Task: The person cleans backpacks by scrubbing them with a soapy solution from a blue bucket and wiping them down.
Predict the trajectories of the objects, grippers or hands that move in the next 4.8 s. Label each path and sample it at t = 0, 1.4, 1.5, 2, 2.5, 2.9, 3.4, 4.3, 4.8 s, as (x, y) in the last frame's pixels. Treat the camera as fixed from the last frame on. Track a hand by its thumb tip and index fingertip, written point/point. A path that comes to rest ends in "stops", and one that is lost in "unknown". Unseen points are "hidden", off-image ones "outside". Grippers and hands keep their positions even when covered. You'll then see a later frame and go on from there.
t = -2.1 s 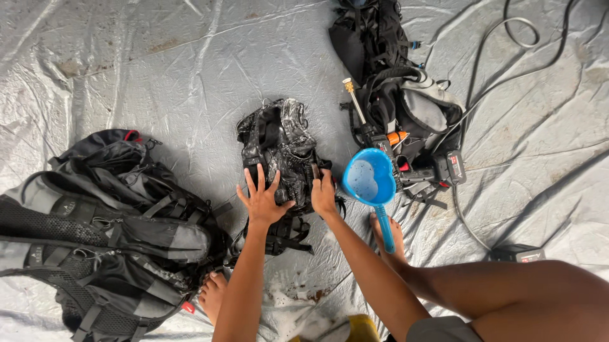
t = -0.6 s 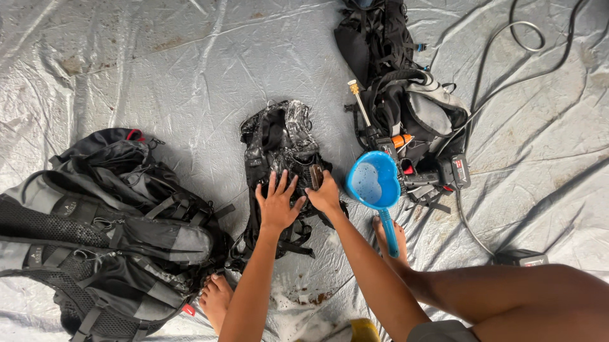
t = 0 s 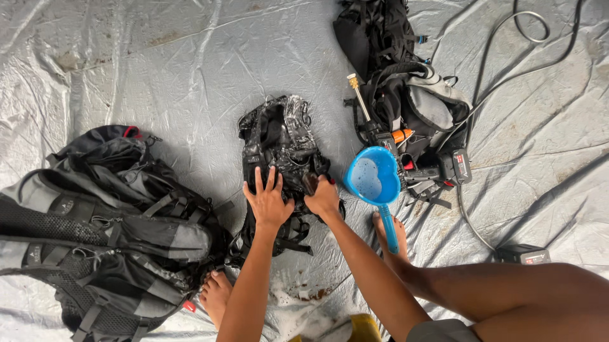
dark brown scrub brush: (311, 183) (338, 159) (365, 164) (363, 164) (301, 167) (299, 171) (292, 155) (306, 166) (312, 166)
left hand: (292, 203)/(283, 177) (309, 210)/(297, 179) (316, 208)/(304, 176) (301, 211)/(289, 170) (301, 213)/(289, 171) (303, 216)/(288, 170) (307, 218)/(282, 171) (299, 221)/(287, 172) (299, 220)/(286, 172)
right hand: (304, 201)/(317, 185) (331, 168)/(339, 152) (358, 173)/(367, 169) (358, 181)/(368, 167) (291, 175)/(291, 159) (290, 181)/(288, 166) (282, 165)/(275, 148) (297, 172)/(295, 157) (302, 174)/(304, 158)

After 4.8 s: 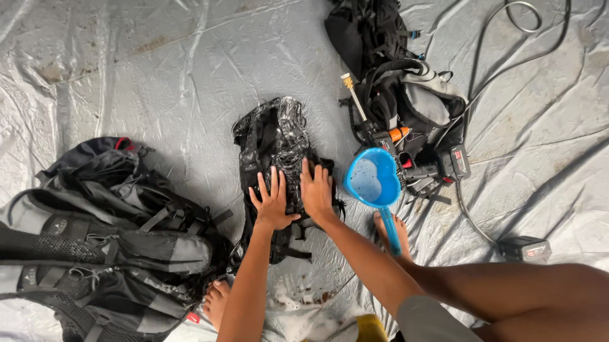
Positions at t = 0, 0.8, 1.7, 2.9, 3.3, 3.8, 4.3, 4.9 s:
dark brown scrub brush: (311, 168) (333, 166) (320, 174) (369, 182) (366, 171) (316, 187) (284, 210) (298, 190)
left hand: (301, 222)/(285, 175) (301, 222)/(306, 186) (308, 205)/(294, 187) (319, 221)/(307, 213) (302, 196)/(302, 190) (292, 190)/(288, 180) (288, 194)/(289, 179) (305, 195)/(299, 189)
right hand: (302, 176)/(303, 160) (324, 169)/(329, 153) (307, 173)/(315, 167) (360, 183)/(372, 178) (368, 188)/(374, 172) (312, 197)/(315, 178) (277, 218)/(271, 204) (298, 195)/(295, 180)

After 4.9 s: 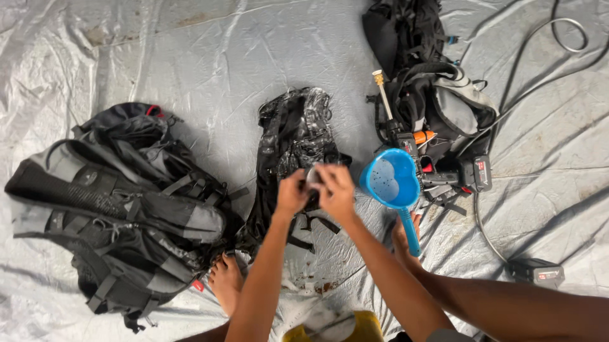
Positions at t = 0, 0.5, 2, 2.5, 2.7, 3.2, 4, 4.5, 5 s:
dark brown scrub brush: (316, 177) (282, 202) (290, 169) (292, 166) (284, 165) (296, 162) (333, 143) (323, 147) (336, 158)
left hand: (321, 184)/(316, 178) (337, 224)/(327, 204) (348, 245)/(325, 199) (350, 250)/(326, 207) (346, 246)/(324, 206) (349, 249)/(326, 204) (346, 250)/(328, 198) (346, 232)/(333, 196) (303, 177)/(288, 173)
right hand: (315, 182)/(315, 167) (279, 205)/(270, 200) (285, 176)/(276, 158) (288, 171)/(284, 156) (279, 173)/(279, 157) (291, 168)/(286, 152) (323, 148)/(326, 136) (318, 165)/(322, 145) (328, 163)/(340, 150)

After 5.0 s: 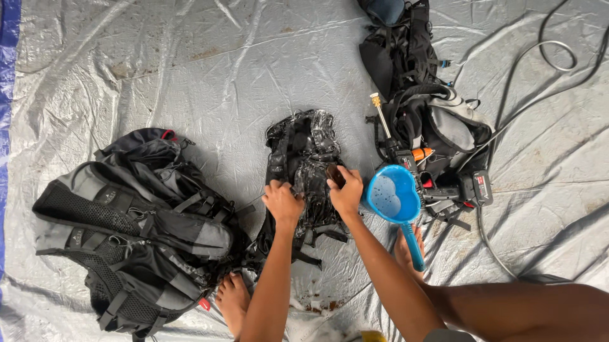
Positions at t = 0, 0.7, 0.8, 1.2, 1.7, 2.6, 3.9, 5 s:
dark brown scrub brush: (336, 177) (392, 199) (388, 199) (367, 182) (319, 159) (330, 182) (329, 188) (337, 176)
left hand: (305, 196)/(291, 191) (330, 216)/(321, 183) (334, 220)/(322, 182) (328, 225)/(320, 180) (329, 224)/(314, 181) (322, 228)/(316, 179) (312, 227)/(314, 178) (323, 228)/(315, 178)
right hand: (328, 181)/(339, 169) (385, 201)/(398, 190) (378, 206)/(396, 197) (362, 197)/(367, 183) (305, 163)/(310, 147) (320, 187)/(326, 174) (316, 193)/(322, 180) (328, 179)/(334, 166)

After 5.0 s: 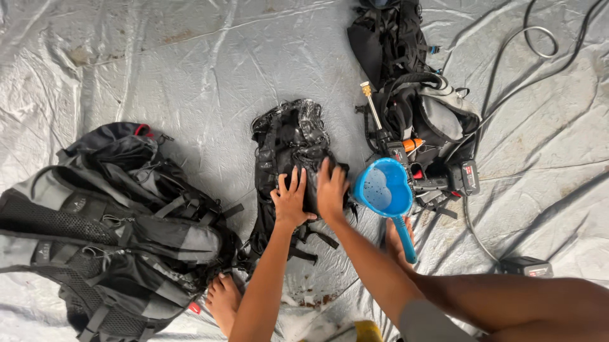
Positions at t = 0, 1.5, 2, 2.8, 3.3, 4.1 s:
dark brown scrub brush: (329, 170) (325, 194) (379, 179) (308, 193) (319, 170) (284, 206)
left hand: (316, 222)/(306, 172) (301, 200)/(299, 173) (319, 212)/(319, 196) (276, 140)/(273, 136) (304, 195)/(298, 191) (319, 248)/(293, 218)
right hand: (320, 174)/(326, 160) (308, 202)/(321, 188) (379, 185)/(384, 194) (315, 213)/(300, 194) (318, 184)/(314, 161) (284, 212)/(268, 200)

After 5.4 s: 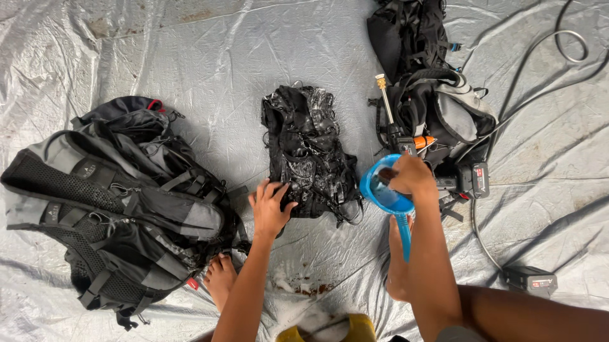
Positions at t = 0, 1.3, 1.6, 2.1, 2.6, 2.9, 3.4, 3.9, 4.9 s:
dark brown scrub brush: (388, 176) (292, 183) (296, 148) (320, 151) (317, 158) (308, 203) (329, 197) (327, 190) (295, 197)
left hand: (299, 207)/(289, 188) (297, 222)/(292, 209) (297, 219)/(289, 201) (286, 224)/(303, 174) (286, 214)/(301, 176) (291, 202)/(306, 175) (291, 205)/(308, 172) (290, 203)/(308, 169) (285, 201)/(297, 154)
right hand: (393, 193)/(396, 180) (279, 197)/(273, 180) (288, 155)/(281, 148) (316, 167)/(308, 143) (310, 166)/(309, 148) (307, 210)/(295, 200) (328, 204)/(318, 192) (327, 194)/(320, 178) (291, 202)/(276, 191)

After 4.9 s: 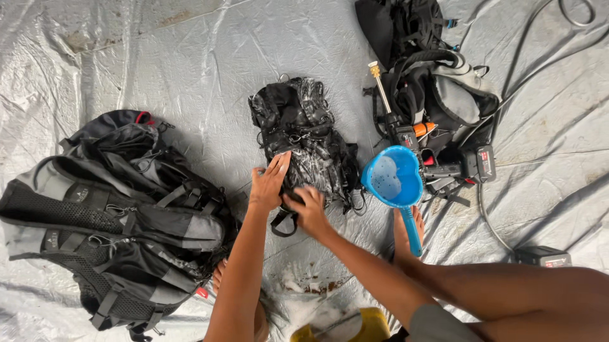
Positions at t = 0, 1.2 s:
dark brown scrub brush: (295, 199) (286, 181)
left hand: (286, 202)/(293, 153) (298, 211)/(309, 199)
right hand: (291, 204)/(275, 194) (277, 194)/(263, 193)

